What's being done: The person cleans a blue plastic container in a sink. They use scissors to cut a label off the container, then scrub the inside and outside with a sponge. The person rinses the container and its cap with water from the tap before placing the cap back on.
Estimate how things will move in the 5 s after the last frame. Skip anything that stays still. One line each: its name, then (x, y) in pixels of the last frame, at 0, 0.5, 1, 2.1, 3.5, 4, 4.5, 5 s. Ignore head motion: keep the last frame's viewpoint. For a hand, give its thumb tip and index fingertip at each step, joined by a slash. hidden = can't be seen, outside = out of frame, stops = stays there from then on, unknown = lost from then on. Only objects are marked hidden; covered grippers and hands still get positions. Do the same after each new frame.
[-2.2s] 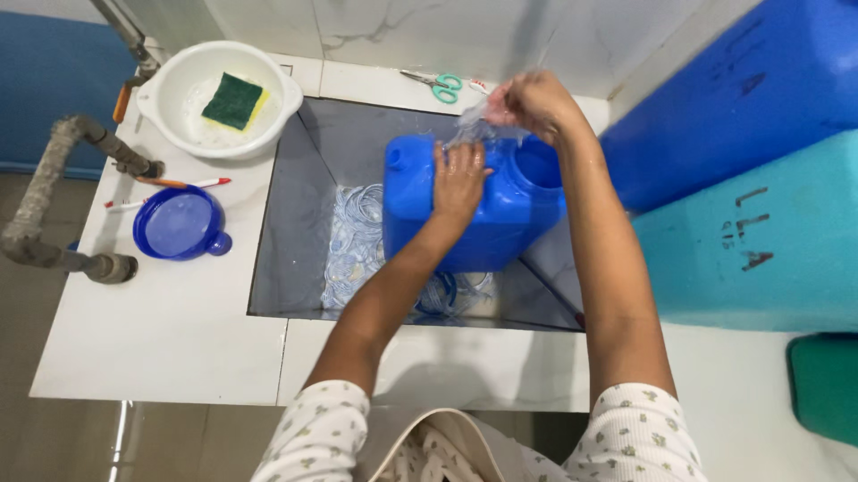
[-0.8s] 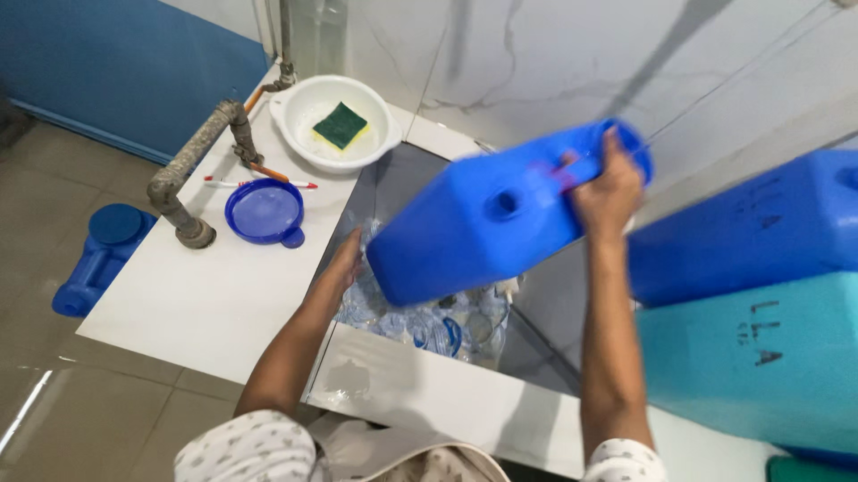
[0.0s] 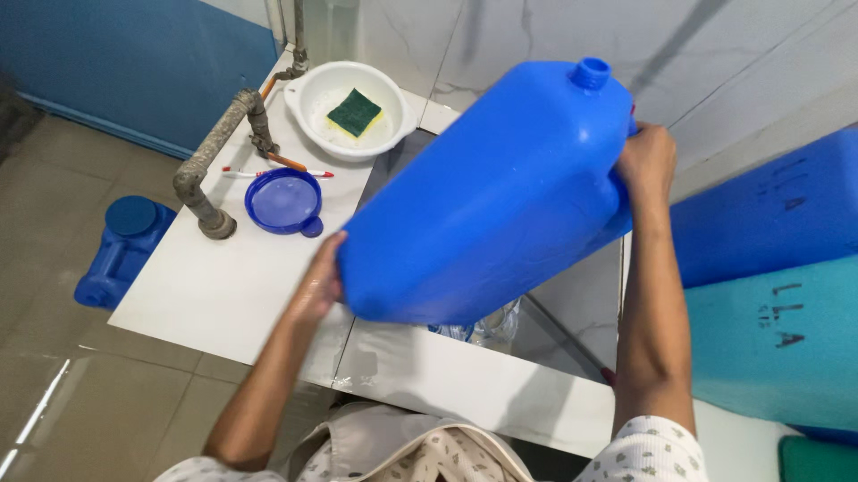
blue plastic jerrycan: (489, 198) (485, 196) (486, 175) (527, 187) (559, 212) (580, 219) (557, 216) (552, 217)
orange valve lever: (288, 162) (288, 162) (288, 162) (288, 162) (227, 116) (228, 121) (229, 123) (239, 122)
left hand: (340, 222)/(353, 221) (321, 233)/(335, 234) (300, 200)/(313, 191) (435, 150)/(436, 99) (236, 121)/(223, 102) (237, 126)/(218, 109) (239, 126)/(213, 105) (249, 132)/(220, 105)
right hand: (623, 124)/(633, 132) (634, 131)/(644, 143) (640, 128)/(649, 142) (546, 217)/(544, 211) (486, 246)/(488, 242) stops

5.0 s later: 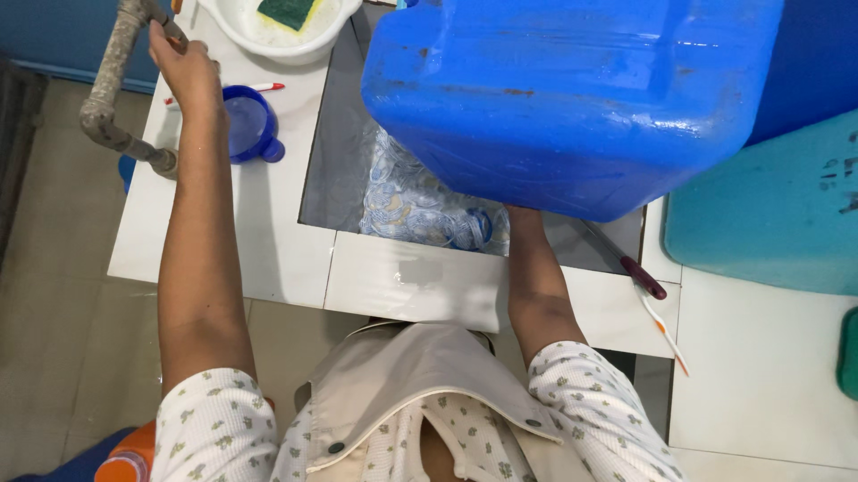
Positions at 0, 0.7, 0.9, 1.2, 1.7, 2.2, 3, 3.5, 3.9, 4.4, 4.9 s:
blue plastic jerrycan: (570, 96) (559, 110) (560, 95) (502, 75) (531, 88) (533, 145) (508, 143) (414, 168) (383, 149) (483, 195) (521, 217)
orange valve lever: (174, 36) (201, 60) (209, 68) (222, 79) stops
left hand: (200, 49)/(158, 21) (224, 86)/(166, 37) (268, 79)/(205, 44) (292, 61)/(306, 35) (315, 66)/(317, 40) (526, 133)/(546, 93) (529, 121)/(526, 98) (389, 166)/(385, 157) (344, 137)/(318, 150) (470, 185)/(469, 183) (387, 152)/(395, 144)
right hand: (493, 148)/(497, 140) (493, 149)/(499, 138) (497, 141)/(503, 130) (479, 140)/(486, 125) (598, 154)/(613, 142) (560, 122)/(574, 105) (564, 24)/(554, 31) (531, 76)/(525, 82) (497, 118)/(496, 122) (570, 69)/(562, 73) (586, 47)/(572, 54)

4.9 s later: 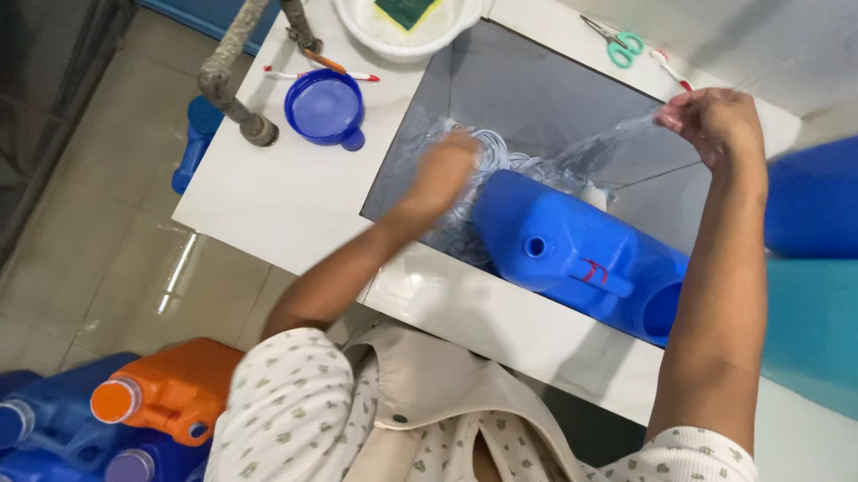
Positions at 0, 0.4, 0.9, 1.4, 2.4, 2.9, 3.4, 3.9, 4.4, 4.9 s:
blue plastic jerrycan: (576, 254) (576, 254) (576, 254) (599, 252) (585, 241) (587, 246) (591, 239) (588, 239) (585, 246) (585, 246)
small blue screw cap: (353, 139) (502, 133) (658, 127) (678, 91) (538, 226) (553, 233) (549, 227) stops
translucent round inner lid: (323, 107) (323, 107) (323, 107) (323, 107) (323, 107) (323, 107) (323, 107) (323, 107) (343, 110) (377, 112)
left hand: (466, 160)/(475, 154) (379, 141)/(387, 128) (657, 122)/(662, 119) (679, 83)/(682, 83) (548, 217)/(509, 229) (556, 250)/(554, 217) (550, 229)/(544, 218) (534, 240)/(539, 218) (351, 99)/(335, 86) (371, 95)/(355, 74)
right hand: (697, 97)/(680, 101) (688, 90)/(679, 95) (703, 124)/(693, 120) (610, 206)/(616, 199) (602, 209)/(608, 203) (620, 210)/(612, 205) (597, 225)/(590, 216) (585, 248)/(589, 213) (637, 176)/(627, 174) (697, 82)/(686, 84)

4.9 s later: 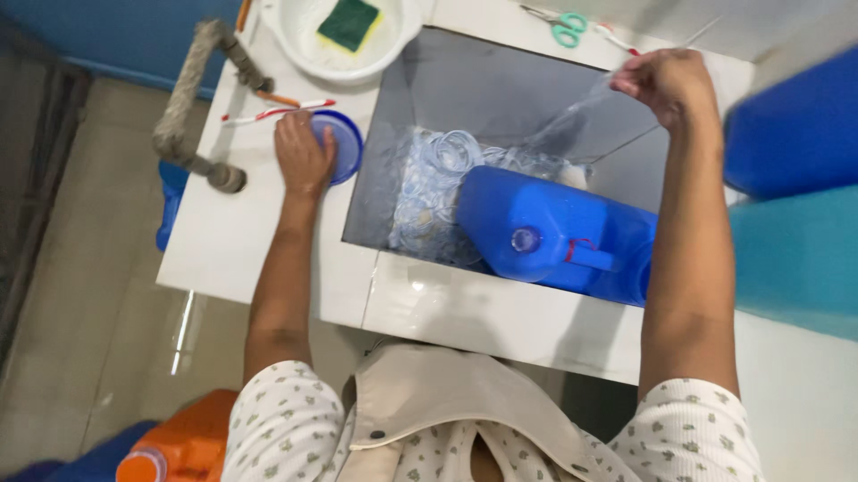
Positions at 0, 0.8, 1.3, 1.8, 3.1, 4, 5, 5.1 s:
translucent round inner lid: (331, 145) (597, 91) (609, 102) (606, 100) (600, 75) (570, 95) (593, 78) (598, 97)
left hand: (324, 125)/(304, 108) (603, 84)/(596, 91) (562, 143)/(575, 136) (594, 91)/(609, 76) (596, 62)/(599, 79) (554, 75)/(562, 71) (579, 102)/(577, 91) (565, 106)/(563, 91)
right hand: (642, 60)/(632, 63) (639, 49)/(625, 57) (635, 50)/(621, 56) (644, 48)/(629, 53) (578, 113)/(587, 95) (583, 77)/(593, 67) (593, 87)/(594, 68) (593, 80)/(597, 66)

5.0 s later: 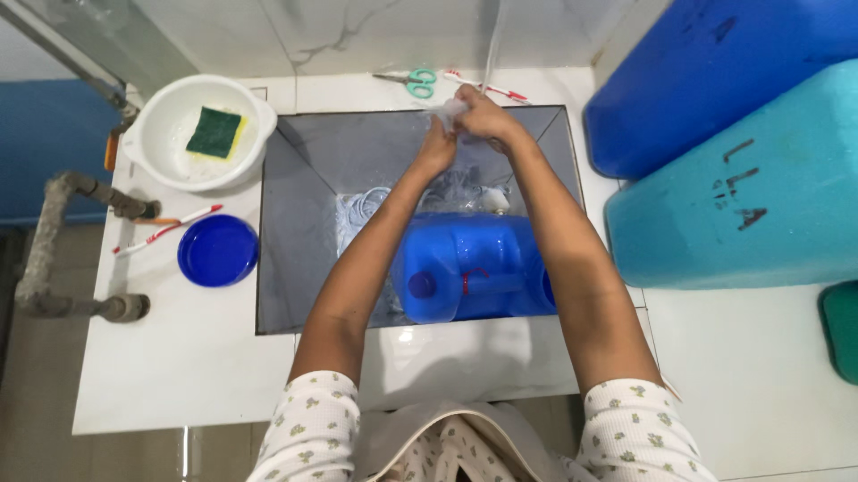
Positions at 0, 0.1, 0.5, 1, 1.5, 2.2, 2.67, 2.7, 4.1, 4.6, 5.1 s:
blue plastic jerrycan: (476, 268) (476, 268) (476, 268) (476, 268) (476, 268) (476, 268) (476, 268) (476, 268) (473, 232) (481, 218) (459, 225)
large round blue lid: (217, 250) (217, 250) (212, 252) (410, 153) (462, 132) (471, 117) (458, 90) (457, 92) (538, 223) (518, 203) (424, 188)
translucent round inner lid: (450, 115) (461, 129) (457, 125) (464, 102) (513, 92) (540, 124) (555, 110) (556, 110) hidden hidden hidden
left hand: (452, 136)/(449, 126) (438, 144)/(434, 131) (256, 250)/(228, 247) (408, 131)/(413, 138) (466, 101)/(467, 113) (450, 165)/(461, 154) (454, 142)/(460, 137) (453, 139)/(457, 134) (479, 246)/(467, 229) (502, 227)/(486, 213) (468, 233)/(450, 218)
right hand: (454, 122)/(451, 105) (454, 115)/(454, 101) (452, 92)/(472, 83) (469, 109)/(452, 72) (522, 91)/(517, 57) (541, 111)/(538, 80) (564, 96)/(570, 74) (569, 91)/(573, 76) (559, 202)/(565, 186) (517, 177)/(560, 147) (480, 154)/(486, 146)

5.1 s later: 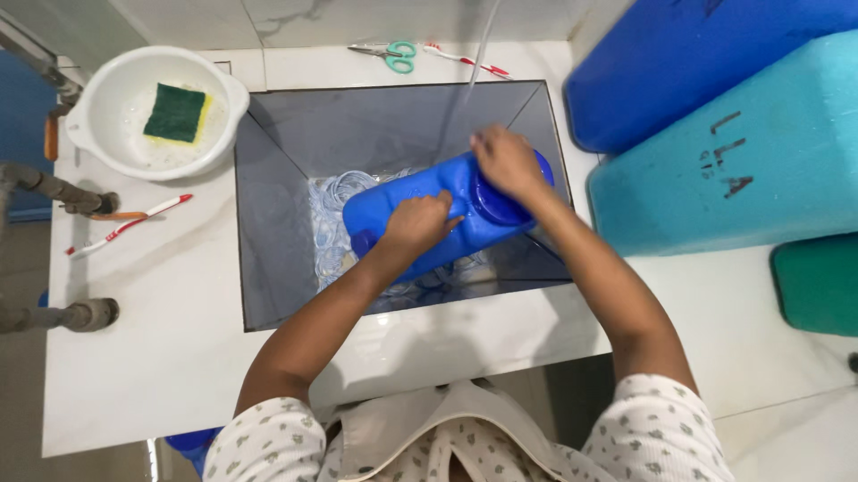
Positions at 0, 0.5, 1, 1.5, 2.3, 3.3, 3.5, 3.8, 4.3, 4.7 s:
blue plastic jerrycan: (449, 214) (391, 189) (443, 184) (396, 195) (357, 208) (413, 184) (439, 177) (453, 196) (408, 192) (370, 211)
left hand: (461, 221)/(442, 207) (382, 166)/(361, 174) (459, 154)/(448, 132) (363, 191)/(348, 181) (275, 246)/(262, 228) (409, 163)/(388, 152) (449, 147)/(437, 122) (487, 179)/(481, 145) (398, 178)/(388, 169) (345, 213)/(333, 204)
right hand: (472, 141)/(477, 133) (469, 73)/(462, 81) (468, 68)/(460, 69) (465, 69)/(460, 76) (434, 125)/(432, 117) (457, 68)/(448, 80) (458, 69)/(450, 78) (456, 60)/(450, 70) (461, 65)/(454, 76) (443, 105)/(441, 120)

